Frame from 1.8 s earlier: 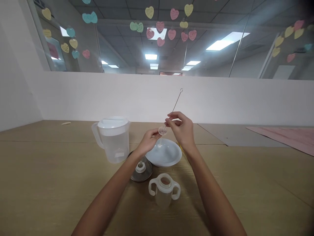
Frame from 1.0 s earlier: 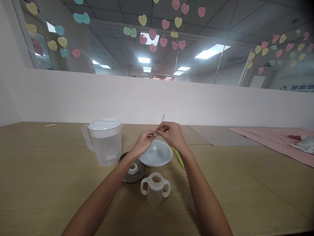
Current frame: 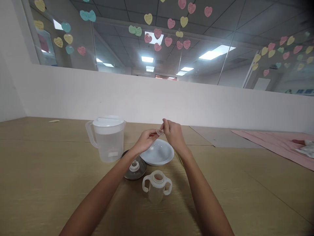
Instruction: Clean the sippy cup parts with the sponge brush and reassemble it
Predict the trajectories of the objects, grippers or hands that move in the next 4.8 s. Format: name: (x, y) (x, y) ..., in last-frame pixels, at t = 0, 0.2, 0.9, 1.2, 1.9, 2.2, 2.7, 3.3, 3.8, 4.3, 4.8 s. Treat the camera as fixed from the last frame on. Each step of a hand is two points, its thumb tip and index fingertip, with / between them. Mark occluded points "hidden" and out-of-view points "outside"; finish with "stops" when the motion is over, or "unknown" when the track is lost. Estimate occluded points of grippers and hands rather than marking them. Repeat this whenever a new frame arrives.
thin wire straw brush: (162, 128) (165, 128) (177, 127) (183, 129) (172, 119) (173, 121) (171, 122) (209, 121) (195, 130) (178, 140) (159, 151)
clear straw with round valve: (159, 132) (158, 129) (165, 131) (168, 133) (160, 129) (158, 127) (160, 132) (158, 131) (157, 144) (157, 147) (159, 135)
left hand: (161, 134)/(165, 134) (161, 132)/(164, 133) (162, 133)/(167, 132) (165, 135)/(171, 134) (159, 131)/(163, 131) (157, 129)/(161, 127) (161, 134)/(163, 137) (156, 133)/(158, 133) (152, 146)/(156, 147) (156, 150)/(159, 152) (161, 136)/(162, 135)
right hand: (164, 119)/(161, 131) (161, 120)/(159, 131) (196, 112)/(184, 128) (214, 113)/(196, 130) (166, 120)/(160, 127) (167, 121)/(159, 117) (169, 118)/(162, 120) (210, 116)/(204, 122) (166, 135)/(167, 137) (166, 136)/(167, 138) (156, 131)/(155, 129)

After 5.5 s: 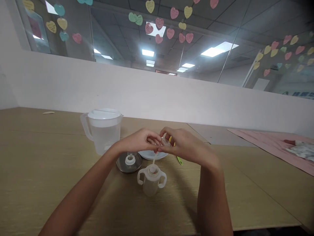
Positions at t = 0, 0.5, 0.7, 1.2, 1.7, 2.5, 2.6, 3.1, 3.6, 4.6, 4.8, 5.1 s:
clear straw with round valve: (159, 147) (151, 165) (150, 168) (147, 171) (151, 162) (151, 162) (151, 162) (151, 162) (151, 159) (152, 163) (152, 163) (150, 165)
white collar ring with nipple: (130, 159) (130, 160) (130, 160) (129, 152) (148, 138) (155, 126) (156, 126) (154, 133) (162, 131) (163, 149) (161, 152) (158, 155)
right hand: (159, 148)/(161, 142) (145, 171)/(150, 160) (147, 176)/(148, 160) (148, 168)/(145, 153) (144, 139)/(143, 129) (150, 127)/(149, 118) (152, 127)/(150, 120) (150, 139)/(148, 133) (157, 132)/(161, 132) (165, 148)/(162, 145) (163, 151)/(160, 148) (159, 154)/(158, 151)

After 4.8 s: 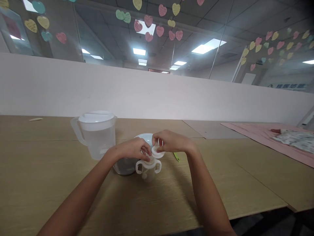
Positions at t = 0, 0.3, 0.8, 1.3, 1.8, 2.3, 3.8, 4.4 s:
clear straw with round valve: (148, 164) (146, 166) (146, 170) (146, 170) (146, 170) (146, 170) (146, 170) hidden
white collar ring with nipple: (158, 151) (154, 154) (149, 160) stops
clear dome cap: (125, 157) (125, 157) (125, 157) (125, 157) (125, 157) (125, 157) (152, 151) (151, 151)
left hand: (150, 161)/(151, 158) (149, 162)/(154, 148) (145, 174)/(147, 164) (144, 174)/(149, 164) (145, 172)/(149, 161) (138, 166)/(146, 147) (151, 155)/(154, 145) (150, 161)/(155, 151)
right hand: (159, 150)/(156, 148) (156, 154)/(154, 150) (152, 155)/(149, 157) (148, 154)/(149, 157) (150, 157)/(146, 150) (157, 147)/(159, 151) (159, 156)/(153, 149) (152, 159)/(154, 152)

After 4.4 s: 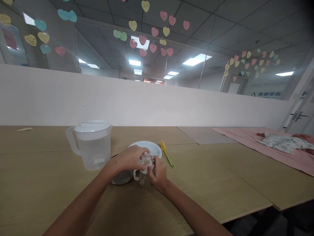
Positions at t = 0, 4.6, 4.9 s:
clear straw with round valve: (142, 178) (142, 178) (144, 160)
white collar ring with nipple: (146, 167) (143, 154) (144, 145)
left hand: (146, 168)/(150, 159) (146, 143)/(140, 149) (143, 135)/(147, 136)

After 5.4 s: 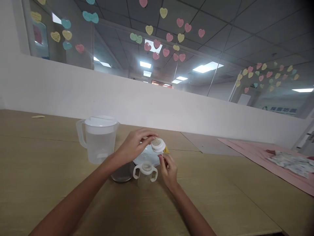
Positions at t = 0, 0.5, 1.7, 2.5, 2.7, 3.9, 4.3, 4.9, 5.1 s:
white collar ring with nipple: (158, 146) (139, 130) (154, 149) (166, 164) (168, 163) (156, 159) (155, 160) (150, 159) (150, 159)
translucent pitcher with white lid: (101, 140) (101, 140) (101, 140) (101, 140) (101, 140) (101, 140) (104, 139) (109, 138) (110, 137)
left hand: (154, 135)/(158, 136) (137, 122)/(138, 124) (153, 143)/(155, 144) (167, 161)/(169, 164) (168, 156)/(171, 160) (133, 133)/(133, 136) unknown
right hand: (160, 158)/(157, 159) (161, 155)/(162, 155) (162, 155)/(158, 156) (159, 161)/(163, 156) (161, 160)/(166, 155) (153, 160)/(157, 154) (154, 160)/(154, 156) (161, 156)/(157, 156) (161, 156)/(157, 157)

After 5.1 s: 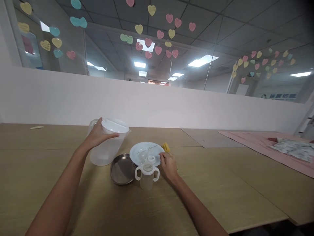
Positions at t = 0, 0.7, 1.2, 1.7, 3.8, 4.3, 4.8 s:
translucent pitcher with white lid: (108, 142) (123, 137) (120, 133) (122, 131) (117, 133) (102, 141) (103, 141)
left hand: (118, 133)/(103, 117) (134, 152)/(137, 126) (135, 150)/(138, 125) (135, 149)/(139, 124) (122, 128)/(107, 109) (111, 128)/(90, 121) (110, 131)/(82, 120)

